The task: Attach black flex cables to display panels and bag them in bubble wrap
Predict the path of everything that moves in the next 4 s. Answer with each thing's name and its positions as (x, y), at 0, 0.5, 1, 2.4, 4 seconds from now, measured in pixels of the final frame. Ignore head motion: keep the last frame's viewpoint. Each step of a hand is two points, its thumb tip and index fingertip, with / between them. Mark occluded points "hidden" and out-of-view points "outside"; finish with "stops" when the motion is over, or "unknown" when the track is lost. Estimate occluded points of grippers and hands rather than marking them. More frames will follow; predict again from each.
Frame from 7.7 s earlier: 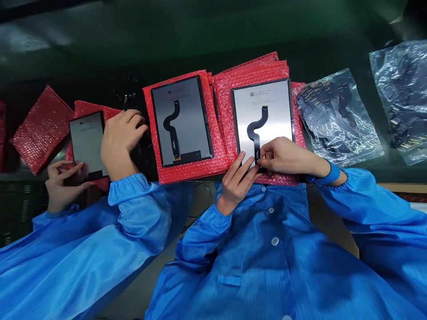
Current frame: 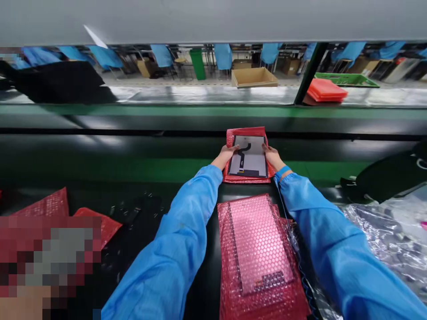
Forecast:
stack of display panels and red bubble bags: (248, 156) (242, 158) (185, 164) stops
silver-backed display panel: (259, 244) (259, 244) (259, 244) (259, 244) (264, 279)
red bubble wrap bag: (259, 249) (259, 249) (259, 249) (262, 245) (267, 269)
left hand: (240, 143)/(240, 146) (234, 147)/(229, 142) (207, 150)/(209, 152) (265, 281)/(271, 274) (237, 212)/(235, 216)
right hand: (260, 145)/(259, 148) (253, 149)/(256, 144) (262, 154)/(263, 151) outside/(267, 311) outside

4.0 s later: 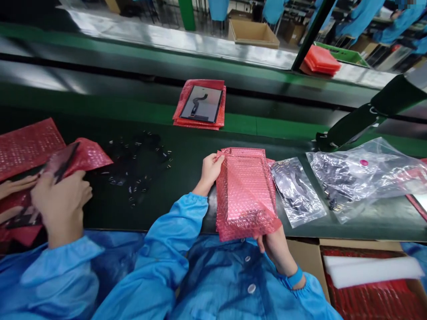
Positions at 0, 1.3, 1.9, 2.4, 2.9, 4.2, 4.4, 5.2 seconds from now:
silver-backed display panel: (246, 191) (364, 244) (248, 184) stops
red bubble wrap bag: (247, 194) (257, 182) (246, 189) stops
black flex cable: hidden hidden hidden hidden (303, 229) (276, 186) (272, 179) (248, 185)
left hand: (227, 155)/(224, 160) (233, 150)/(231, 152) (227, 141)/(231, 152) (230, 149)/(226, 143) (296, 225)/(298, 220) (233, 215)/(228, 193) (234, 215)/(231, 196) (243, 224)/(245, 218)
right hand: (259, 214)/(254, 234) outside (265, 209)/(261, 235) (318, 218)/(314, 230) (312, 212)/(312, 211) (344, 235)/(338, 248) (279, 209)/(275, 212) (241, 212)/(251, 212)

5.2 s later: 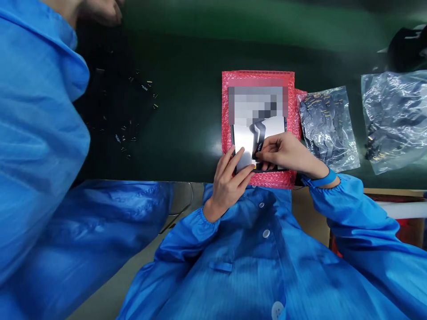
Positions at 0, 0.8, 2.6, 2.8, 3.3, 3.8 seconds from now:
silver-backed display panel: (258, 129) (259, 136) (259, 135) (261, 141) (256, 129) (258, 127)
black flex cable: (260, 129) (252, 140) hidden (255, 151) (252, 138) (251, 131)
left hand: (250, 172)/(253, 166) (252, 174)/(252, 171) (253, 176)/(251, 174) (253, 179)/(252, 175) (245, 175)/(248, 170) (246, 175)/(249, 171)

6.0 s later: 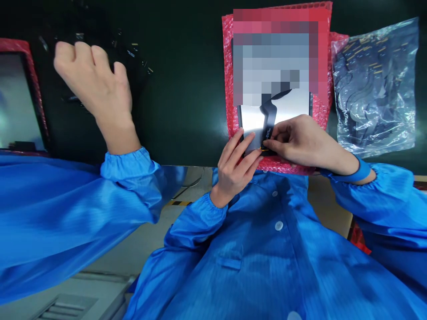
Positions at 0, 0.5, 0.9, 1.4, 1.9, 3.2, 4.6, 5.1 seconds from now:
silver-backed display panel: (274, 93) (273, 92) (273, 93) (275, 93) (274, 92) (284, 101) (168, 106) hidden
red bubble wrap bag: (276, 90) (276, 90) (276, 90) (276, 90) (276, 90) (278, 102) (171, 111) (165, 101)
black flex cable: (269, 105) (252, 114) (245, 115) (249, 114) (255, 108) (259, 106) (160, 101) (151, 90)
left hand: (260, 160)/(262, 152) (260, 160)/(261, 151) (261, 160)/(262, 151) (258, 159)/(265, 152) (251, 160)/(267, 153) (230, 115)/(229, 119) (152, 98)/(123, 68) (199, 107)/(190, 86)
right hand: (261, 143)/(275, 151) (263, 148)/(271, 152) (265, 146)/(268, 150) (267, 144)/(269, 150) (267, 147)/(270, 152) (292, 131)/(300, 116) unknown

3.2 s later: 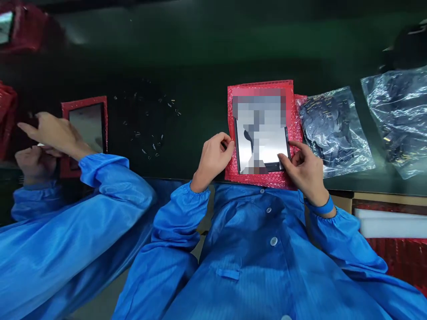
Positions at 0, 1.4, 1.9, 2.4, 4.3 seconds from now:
silver-backed display panel: (261, 134) (193, 137) (190, 133) stops
red bubble wrap bag: (262, 134) (191, 140) stops
black flex cable: (250, 137) (184, 134) stops
silver-backed display panel: hidden (263, 122) (263, 122) (263, 122) (262, 133)
left hand: (232, 143)/(231, 146) (178, 132)/(163, 114) (210, 138)/(205, 125) (252, 164)/(254, 162) (262, 113)/(261, 105)

